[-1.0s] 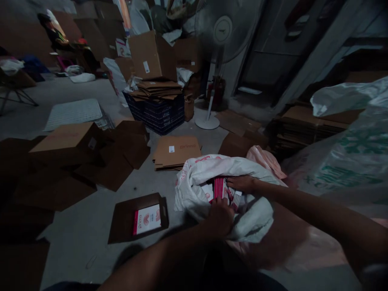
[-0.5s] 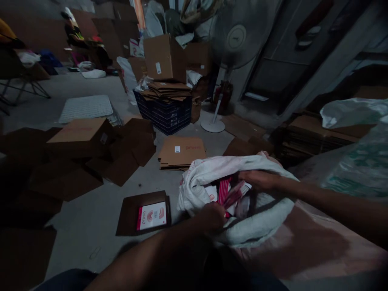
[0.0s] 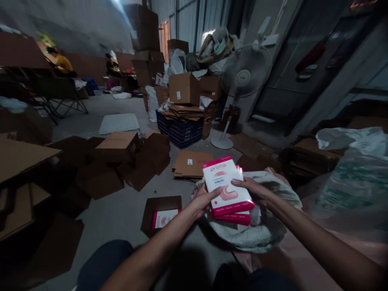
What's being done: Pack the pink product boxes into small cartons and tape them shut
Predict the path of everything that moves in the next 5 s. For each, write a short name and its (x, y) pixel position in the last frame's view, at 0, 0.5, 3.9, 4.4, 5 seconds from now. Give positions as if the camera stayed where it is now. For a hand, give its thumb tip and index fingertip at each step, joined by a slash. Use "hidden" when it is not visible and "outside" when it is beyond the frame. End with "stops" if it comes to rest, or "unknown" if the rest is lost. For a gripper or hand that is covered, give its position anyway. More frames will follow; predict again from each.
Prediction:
white woven sack: (249, 212) (249, 212) (242, 202) (240, 209) (244, 207)
stack of pink and white product boxes: (227, 189) (197, 190) hidden (163, 219) (163, 219)
stack of pink and white product boxes: hidden hidden (230, 196) (241, 204) (242, 198)
left hand: (220, 187)/(217, 185) (183, 195)/(191, 190) unknown

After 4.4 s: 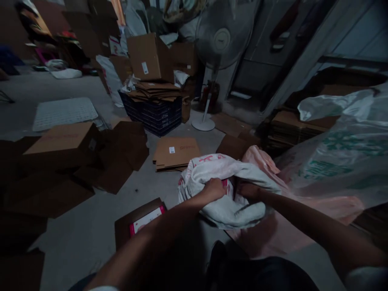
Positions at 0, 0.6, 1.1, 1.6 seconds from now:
small brown cardboard carton: (141, 224) (141, 224) (141, 224) (121, 250)
white woven sack: (227, 191) (233, 191) (225, 201) (225, 201)
stack of pink and white product boxes: (228, 187) (230, 183) (216, 184) hidden
right hand: (243, 194)/(238, 196) (245, 185)/(242, 187) (223, 168)/(214, 167) unknown

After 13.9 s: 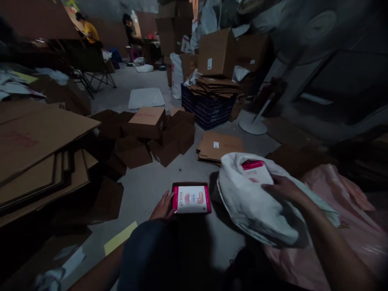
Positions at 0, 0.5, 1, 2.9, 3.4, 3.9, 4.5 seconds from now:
pink and white product box: (258, 175) (237, 185) (189, 198) (186, 196) (191, 195) (186, 195) (188, 199)
left hand: (174, 208)/(174, 194) (175, 208)/(174, 197) (167, 200)/(167, 191) (197, 211)/(195, 192) (198, 214)/(195, 191) (193, 211)/(194, 190) (187, 210)/(178, 195)
right hand: (260, 186)/(260, 183) (249, 183)/(244, 178) (188, 212)/(189, 212) (196, 199)/(195, 198) (206, 195)/(208, 191) (195, 225)/(191, 205) (193, 213)/(192, 207)

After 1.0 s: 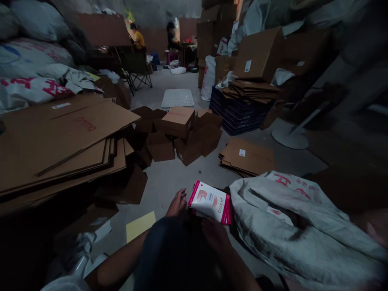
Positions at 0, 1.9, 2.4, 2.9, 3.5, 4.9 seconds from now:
small brown cardboard carton: (207, 207) (210, 198) (212, 199) (213, 199) (213, 200) (211, 197)
pink and white product box: (210, 202) (204, 199) (209, 198) (204, 197) (207, 202) hidden
left hand: (186, 198)/(187, 189) (213, 216)/(213, 197) (214, 220)/(214, 195) (210, 216)/(212, 194) (205, 213)/(196, 195) (197, 197)/(203, 194)
right hand: (208, 215)/(208, 216) (215, 204)/(213, 203) (227, 203)/(229, 199) (212, 231)/(209, 209) (211, 217)/(209, 211) (212, 214)/(211, 215)

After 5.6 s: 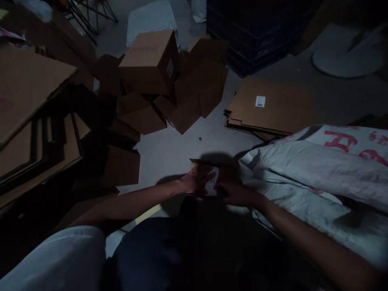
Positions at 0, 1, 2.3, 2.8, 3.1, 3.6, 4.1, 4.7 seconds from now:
small brown cardboard carton: (213, 178) (208, 186) (212, 185) (202, 182) (211, 190) (205, 185) (202, 189) (202, 188)
blue and orange tape dispenser: hidden hidden hidden outside (275, 285) (218, 191) (222, 200) (214, 196)
left hand: (206, 194)/(214, 176) (203, 202)/(203, 176) (205, 198)/(210, 176) (193, 190)/(200, 174) (202, 202)/(208, 180) (203, 195)/(209, 182) (197, 180)/(204, 182) (197, 176)/(198, 180)
right hand: (219, 203)/(213, 191) (217, 186)/(218, 173) (250, 230)/(243, 210) outside unknown

